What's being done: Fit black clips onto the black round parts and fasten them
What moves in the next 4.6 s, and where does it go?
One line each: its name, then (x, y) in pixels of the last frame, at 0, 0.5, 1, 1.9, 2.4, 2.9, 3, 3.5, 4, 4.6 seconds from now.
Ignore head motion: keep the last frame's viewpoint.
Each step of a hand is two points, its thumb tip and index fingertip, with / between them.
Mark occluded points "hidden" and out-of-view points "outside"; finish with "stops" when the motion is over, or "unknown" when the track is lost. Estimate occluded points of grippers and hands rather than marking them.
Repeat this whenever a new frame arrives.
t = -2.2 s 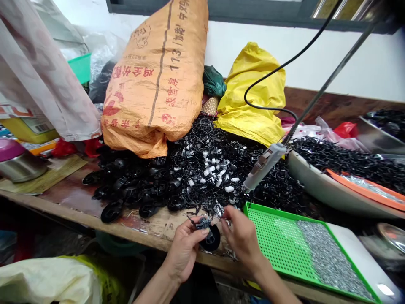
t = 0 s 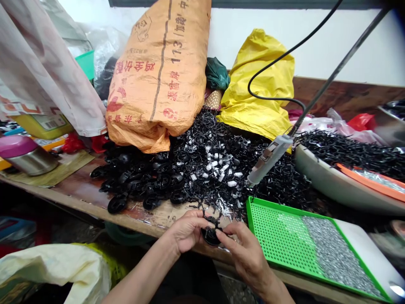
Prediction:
black round plastic shell with legs: (211, 233) (195, 225) (195, 225) (197, 226) (195, 226) (193, 221) (193, 221) (195, 223) (212, 230) (217, 229)
black plastic cover piece: hidden hidden hidden hidden hidden hidden (212, 236) (221, 235) (216, 226) (216, 224)
left hand: (215, 228)/(214, 220) (200, 221)/(201, 210) (198, 221)/(198, 211) (197, 222)/(198, 212) (195, 222)/(196, 212) (191, 215)/(191, 207) (192, 215)/(192, 207) (196, 217)/(196, 209) (218, 226)/(220, 216) (224, 232)/(225, 218)
right hand: (229, 243)/(217, 233) (221, 203)/(211, 203) (227, 183)/(224, 180) (211, 183)/(204, 180) (220, 174)/(218, 172) (217, 225)/(210, 228) (221, 234)/(209, 236) (221, 239)/(216, 228) (215, 240)/(219, 216) (218, 237)/(219, 216)

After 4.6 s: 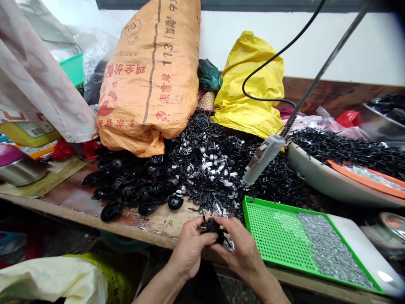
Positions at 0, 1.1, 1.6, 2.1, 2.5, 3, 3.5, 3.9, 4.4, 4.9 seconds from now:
black round plastic shell with legs: (213, 233) (209, 245) (212, 227) (215, 220) (239, 249) (245, 250) (242, 247) (243, 247) (247, 252) (248, 253)
grey electric screwdriver: (264, 159) (264, 159) (264, 159) (264, 159) (267, 155) (349, 200) (363, 207) (365, 212) outside (386, 235)
black plastic cover piece: (213, 227) (209, 234) (212, 224) (214, 216) (238, 240) (244, 239) (241, 236) (242, 237) (245, 241) (246, 242)
left hand: (220, 236)/(221, 221) (215, 251)/(223, 229) (207, 227)/(213, 212) (222, 224)/(217, 209) (243, 254)/(241, 235) (248, 251)/(250, 236) (246, 244)/(245, 231) (248, 246)/(247, 233) (251, 251)/(252, 238) (253, 254)/(255, 243)
right hand: (214, 241)/(215, 219) (217, 239)/(211, 234) (218, 220)/(219, 231) (265, 192)/(274, 189) (256, 171)/(260, 158) (312, 206)/(318, 184) (319, 202)/(335, 190) (321, 207)/(339, 193) (356, 221)/(372, 199) (322, 229)/(334, 206)

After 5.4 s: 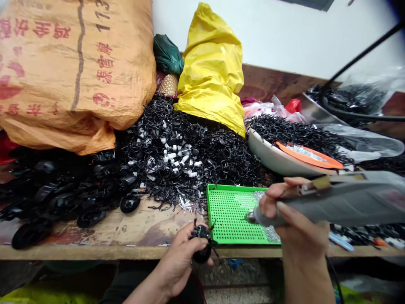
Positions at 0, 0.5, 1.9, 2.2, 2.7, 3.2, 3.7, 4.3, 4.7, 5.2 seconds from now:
black round plastic shell with legs: (201, 245) (200, 243) (199, 244) (199, 248) (204, 253) (192, 237) (195, 238) (193, 236) (190, 237) (195, 248)
grey electric screwdriver: (332, 203) (289, 183) (295, 206) (286, 207) (297, 244) (294, 179) (287, 181) (310, 208) (282, 216) (272, 281)
black plastic cover piece: (201, 232) (198, 232) (198, 234) (198, 237) (202, 241) (192, 227) (195, 227) hidden hidden hidden
left hand: (206, 245)/(210, 233) (205, 239)/(206, 226) (209, 245)/(210, 233) (210, 247)/(208, 235) (214, 252)/(213, 242) (199, 236)/(200, 222) (202, 237)/(202, 222) (199, 231)/(198, 221) (196, 231)/(196, 221) (204, 250)/(206, 233)
right hand: (279, 205)/(288, 184) (260, 183)/(274, 171) (259, 214)/(264, 183) (254, 212)/(259, 182) (251, 253)/(261, 229) (263, 179)/(275, 168) (261, 180)/(270, 170) (282, 207)/(287, 182) (253, 223)/(255, 192) (245, 302)/(245, 276)

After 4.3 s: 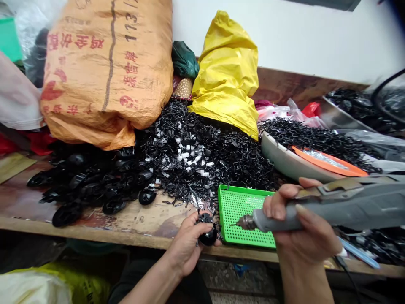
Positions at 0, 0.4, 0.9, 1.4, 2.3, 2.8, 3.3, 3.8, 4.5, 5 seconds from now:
black round plastic shell with legs: (207, 231) (205, 231) (210, 241) (206, 257) hidden hidden hidden hidden hidden hidden
grey electric screwdriver: (332, 209) (303, 212) (293, 261) (255, 232) (264, 153) (242, 149) stops
left hand: (213, 226)/(212, 217) (210, 226)/(210, 217) (219, 244)/(220, 228) (215, 254)/(215, 241) outside (158, 184)/(161, 185) (163, 183)/(160, 184) (170, 182)/(163, 183) (167, 222)/(173, 203) (183, 217)/(188, 208)
right hand: (301, 207)/(308, 183) (273, 218)/(275, 190) (267, 281)/(268, 259) (248, 264)/(239, 235) (248, 158)/(260, 146) (209, 205)/(209, 199) (204, 218)/(202, 216) (205, 216)/(203, 218) (180, 216)/(173, 210) (185, 208)/(188, 217)

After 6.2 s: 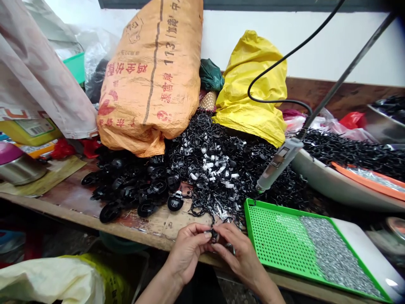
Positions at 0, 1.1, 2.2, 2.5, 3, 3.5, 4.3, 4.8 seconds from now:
small white gearbox: (212, 236) (207, 241) (209, 219) (214, 223) (218, 227) (220, 231) (214, 235) (213, 237)
left hand: (212, 234)/(210, 231) (210, 248)/(203, 238) (212, 224)/(209, 216) (219, 228)/(216, 217) (221, 233)/(224, 220) (222, 237)/(229, 227) (223, 244)/(221, 230) (223, 244)/(219, 232)
right hand: (217, 243)/(211, 230) (217, 246)/(219, 244) (229, 209)/(231, 215) (223, 222)/(228, 228) (229, 230)/(223, 225) (231, 235)/(227, 230) (224, 251)/(215, 232) (222, 246)/(215, 234)

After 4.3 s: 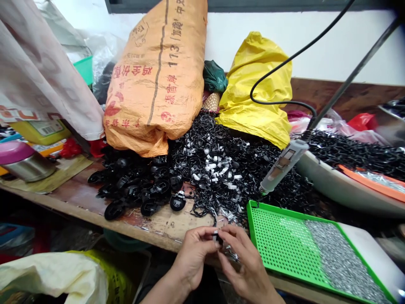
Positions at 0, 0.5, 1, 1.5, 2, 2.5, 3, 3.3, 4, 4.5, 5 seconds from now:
black round plastic shell: (178, 202) (178, 202) (179, 202) (202, 229) (215, 250) (196, 234) (192, 223) (193, 205) (210, 239) stops
small white gearbox: (216, 236) (214, 237) (213, 244) (205, 235) (199, 229) (193, 224) (187, 214) hidden hidden hidden hidden
thin black clip: hidden hidden hidden hidden hidden hidden hidden hidden (213, 222) (218, 225) (213, 233)
left hand: (224, 245)/(223, 231) (224, 245)/(221, 233) (184, 204)/(178, 196) (207, 238)/(205, 219) (221, 261)/(223, 243) (198, 230)/(197, 218) (193, 216)/(192, 208) (194, 201)/(193, 195) (211, 234)/(214, 222) (209, 234)/(214, 222) (214, 239)/(218, 224)
right hand: (226, 253)/(217, 233) (223, 247)/(217, 235) (217, 248)/(216, 241) (211, 242)/(211, 229) (220, 259)/(213, 247) (221, 221)/(219, 225) (213, 217)/(209, 220) (217, 215)/(213, 217) (219, 224)/(221, 228) (223, 231)/(225, 221) (213, 242)/(210, 229)

